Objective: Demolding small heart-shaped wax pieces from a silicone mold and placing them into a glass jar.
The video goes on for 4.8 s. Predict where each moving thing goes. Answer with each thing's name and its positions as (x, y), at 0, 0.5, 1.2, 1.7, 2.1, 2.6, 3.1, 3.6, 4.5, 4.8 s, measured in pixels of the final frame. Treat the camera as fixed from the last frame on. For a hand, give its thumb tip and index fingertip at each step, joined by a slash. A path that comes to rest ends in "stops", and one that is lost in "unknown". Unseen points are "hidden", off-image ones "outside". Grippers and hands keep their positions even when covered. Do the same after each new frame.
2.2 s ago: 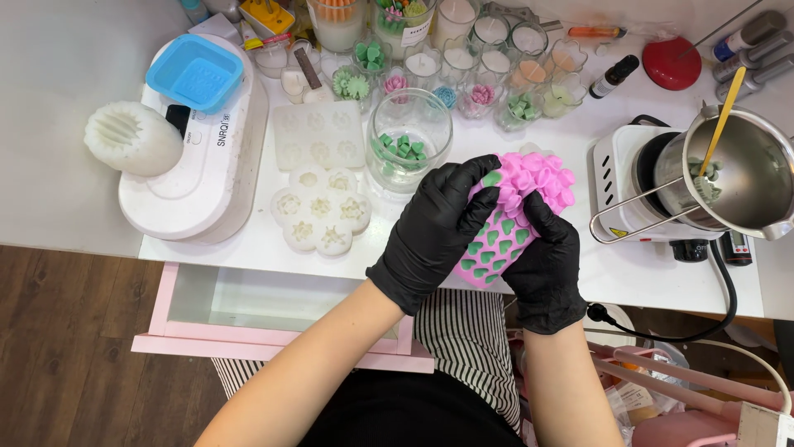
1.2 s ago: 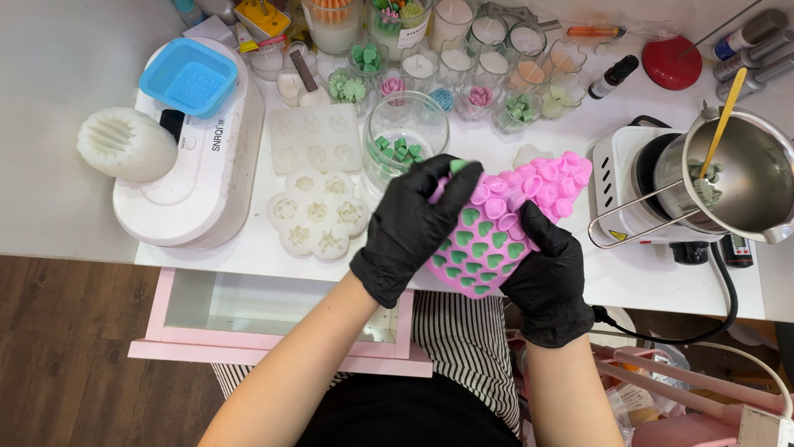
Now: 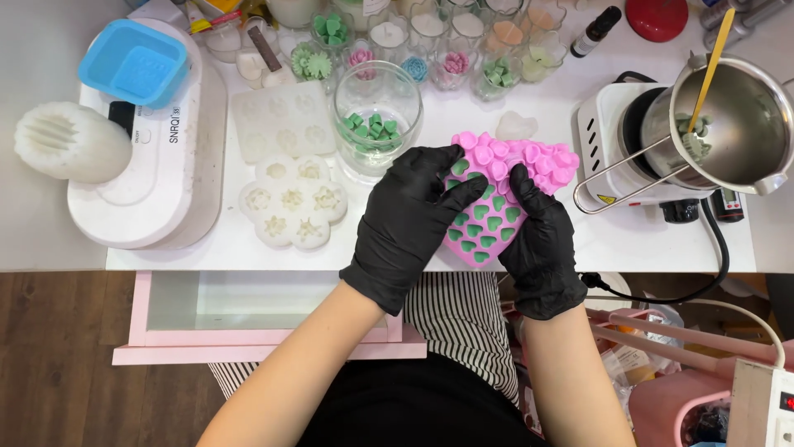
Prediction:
pink silicone heart mold: (499, 191) (491, 202) (487, 188) (497, 191) (485, 186) (499, 181) (487, 184) (490, 167) (494, 177) (483, 177)
green wax heart: (460, 165) (441, 177) hidden hidden hidden hidden hidden hidden hidden hidden
green wax heart: hidden hidden hidden (464, 176) (390, 104) hidden hidden hidden hidden hidden
green wax heart: hidden hidden hidden hidden hidden (464, 185) (408, 116) hidden hidden hidden
green wax heart: hidden hidden hidden hidden hidden hidden hidden hidden (463, 178) (432, 133)
left hand: (468, 186)/(459, 151) (463, 188)/(450, 160) (439, 147)/(426, 99) (475, 197)/(458, 158) (403, 116)/(379, 78) (474, 203)/(462, 166) (429, 126)/(416, 86) (483, 206)/(475, 167) (472, 191)/(458, 170) (443, 147)/(427, 115)
right hand: (525, 173)/(503, 156) (522, 179)/(493, 168) (504, 181)/(499, 158) (502, 184)/(498, 159) (500, 176)/(501, 149) (495, 176)/(498, 146) (502, 167)/(492, 148) (515, 159)/(497, 145) (496, 180)/(487, 168) (511, 160)/(485, 152)

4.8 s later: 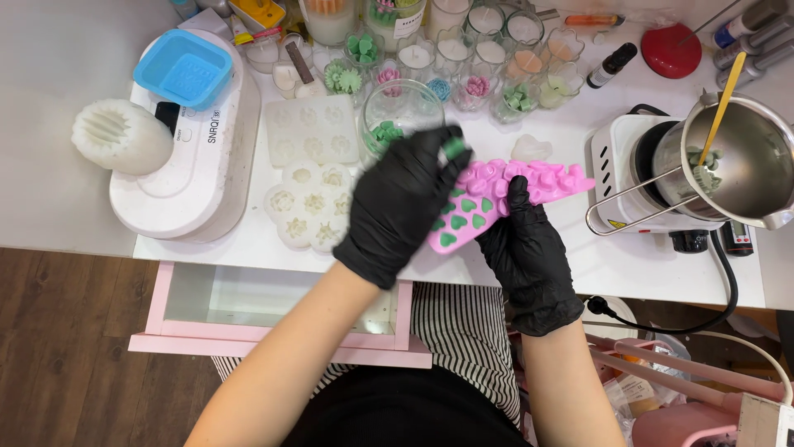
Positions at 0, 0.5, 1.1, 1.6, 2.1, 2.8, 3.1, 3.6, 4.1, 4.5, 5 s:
pink silicone heart mold: (499, 194) (524, 174) (511, 188) (494, 170) (503, 166) (514, 170) (508, 173) (509, 167) (502, 173) (492, 178) (501, 174)
green wax heart: hidden hidden hidden hidden hidden (489, 183) (473, 166) hidden hidden hidden hidden
green wax heart: hidden hidden hidden hidden hidden hidden hidden hidden (474, 183) (446, 133) hidden
left hand: (464, 162)/(451, 132) (484, 205)/(480, 167) (475, 200)/(481, 174) (480, 221)/(480, 178) (476, 210)/(481, 179) (493, 204)/(495, 166) (482, 185)/(478, 154) (488, 204)/(482, 169) (487, 207)/(481, 170) (452, 137)/(450, 106) (481, 208)/(476, 175)
right hand: (527, 179)/(502, 170) (513, 191)/(507, 177) (524, 204)/(514, 202) (490, 213)/(503, 148) (492, 205)/(500, 175) (498, 208)/(505, 191) (510, 206)/(509, 183) (504, 201)/(510, 188) (509, 200)/(509, 196) (526, 190)/(512, 166) (497, 198)/(490, 180)

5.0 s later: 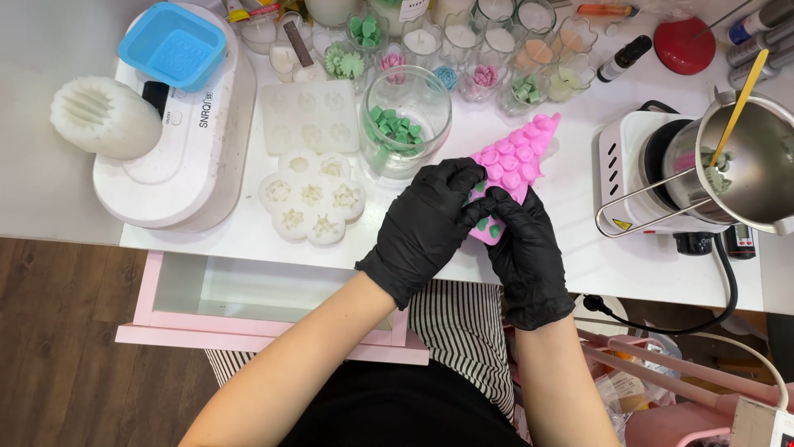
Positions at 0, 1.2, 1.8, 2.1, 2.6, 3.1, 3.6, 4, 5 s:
pink silicone heart mold: (506, 171) (498, 181) (499, 181) (488, 185) (498, 181) (497, 184) (494, 180) (501, 176) (505, 189)
green wax heart: hidden (465, 188) (457, 173) (420, 110) hidden hidden hidden hidden hidden
left hand: (484, 206)/(480, 171) (471, 207)/(467, 174) (467, 184)/(459, 168) (430, 119)/(426, 70) (467, 216)/(461, 188) (465, 205)/(456, 180) (440, 147)/(434, 116) (470, 192)/(458, 159) (492, 208)/(480, 182)
right hand: (499, 195)/(493, 176) (513, 190)/(505, 167) (516, 192)/(504, 175) (488, 209)/(489, 184) (487, 205)/(488, 185) (505, 206)/(495, 198) (507, 203)/(501, 196) (510, 203)/(504, 201) (511, 226)/(496, 208)

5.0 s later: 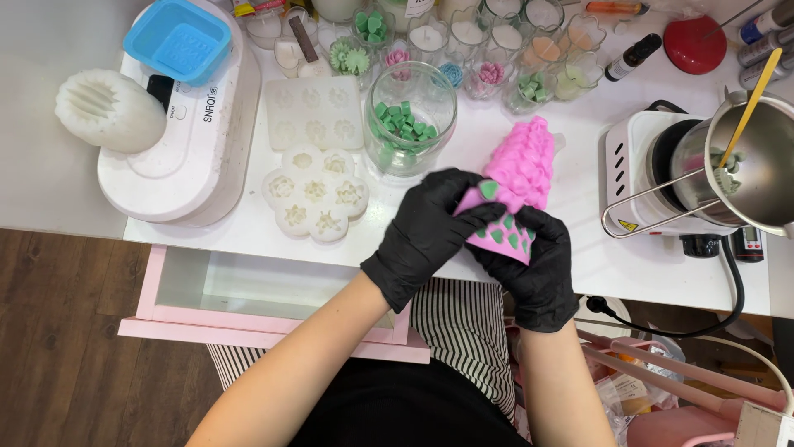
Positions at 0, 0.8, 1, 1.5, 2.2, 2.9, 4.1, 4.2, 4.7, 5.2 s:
pink silicone heart mold: (511, 191) (516, 209) (509, 207) (505, 193) (500, 193) (497, 196) (497, 184) (497, 183) (503, 179) (499, 174)
green wax heart: (488, 189) (480, 183) (458, 150) hidden hidden hidden hidden hidden hidden hidden
green wax heart: hidden hidden hidden hidden hidden hidden hidden hidden (466, 197) (454, 150)
left hand: (498, 211)/(486, 184) (490, 197)/(490, 166) (479, 169)/(476, 149) (470, 211)/(459, 177) (466, 219)/(460, 189) (437, 125)/(420, 76) (438, 122)/(429, 71) (436, 129)/(429, 72) (478, 216)/(475, 175) (467, 162)/(457, 128)
right hand: (516, 229)/(501, 210) (531, 233)/(511, 206) (533, 219)/(504, 192) (483, 218)/(485, 198) (496, 213)/(486, 200) (484, 211)/(494, 182) (482, 207)/(490, 173) (482, 207)/(492, 171) (483, 210)/(490, 172) (492, 200)/(491, 172)

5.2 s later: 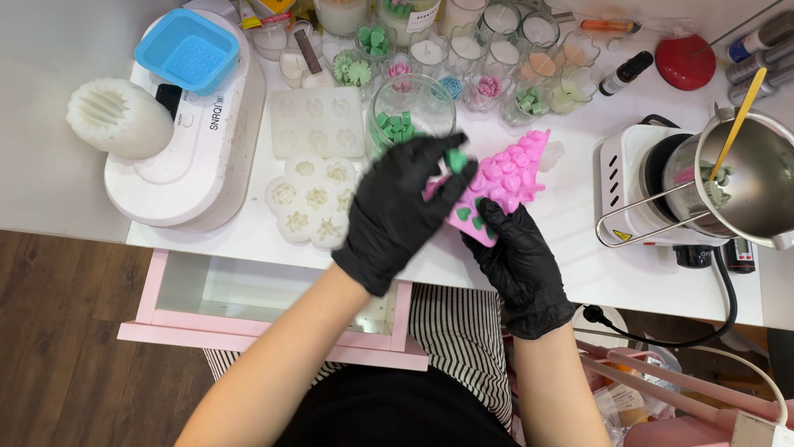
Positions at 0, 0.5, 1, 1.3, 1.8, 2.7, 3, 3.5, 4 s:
pink silicone heart mold: (499, 184) (506, 177) (512, 181) (491, 187) (500, 179) (489, 185) (507, 172) (486, 161) (490, 166)
green wax heart: hidden hidden (476, 190) (431, 106) hidden hidden hidden hidden hidden
green wax heart: hidden hidden hidden hidden (477, 203) (434, 121) hidden hidden hidden
left hand: (469, 173)/(459, 139) (493, 219)/(489, 186) (484, 206)/(475, 186) (441, 119)/(428, 85) (481, 224)/(477, 190) (442, 129)/(429, 83) (478, 210)/(484, 186) (490, 217)/(494, 194) (496, 224)/(495, 183)
right hand: (492, 209)/(491, 181) (492, 212)/(495, 186) (502, 205)/(493, 182) (496, 205)/(495, 181) (492, 215)/(491, 199) (504, 198)/(504, 173) (488, 223)/(501, 183) (504, 218)/(506, 204) (498, 222)/(504, 204)

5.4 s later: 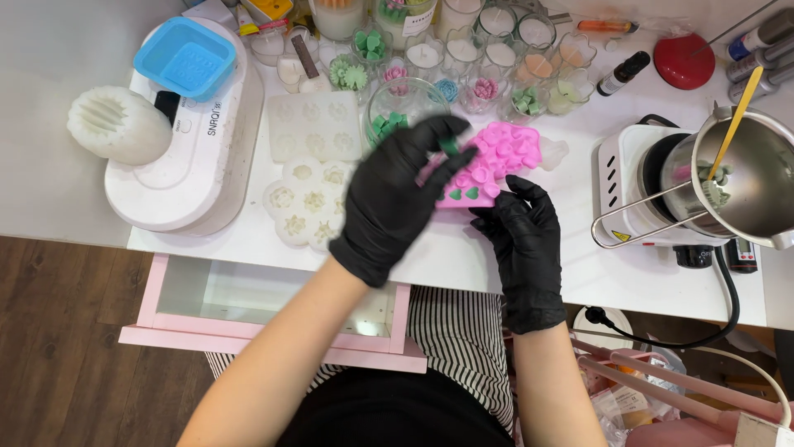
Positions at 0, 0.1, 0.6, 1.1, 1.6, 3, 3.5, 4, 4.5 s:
pink silicone heart mold: (489, 164) (480, 170) (489, 171) (491, 177) (481, 179) (497, 178) stops
green wax heart: (449, 147) (425, 118) hidden hidden hidden hidden hidden hidden hidden
green wax heart: hidden hidden hidden hidden hidden (456, 192) (432, 127) hidden hidden
left hand: (467, 155)/(455, 128) (444, 125)/(432, 103) (478, 231)/(477, 195) (471, 225)/(472, 191) (438, 118)/(415, 62) (469, 202)/(463, 179) (448, 137)/(433, 93) (465, 235)/(458, 207) (466, 229)/(453, 202)
right hand: (507, 201)/(510, 183) (509, 196)/(503, 181) (497, 212)/(494, 201) (488, 217)/(484, 198) (482, 213)/(484, 193) (482, 213)/(472, 181) (485, 219)/(495, 184) (477, 232)/(478, 214) (479, 226)/(478, 202)

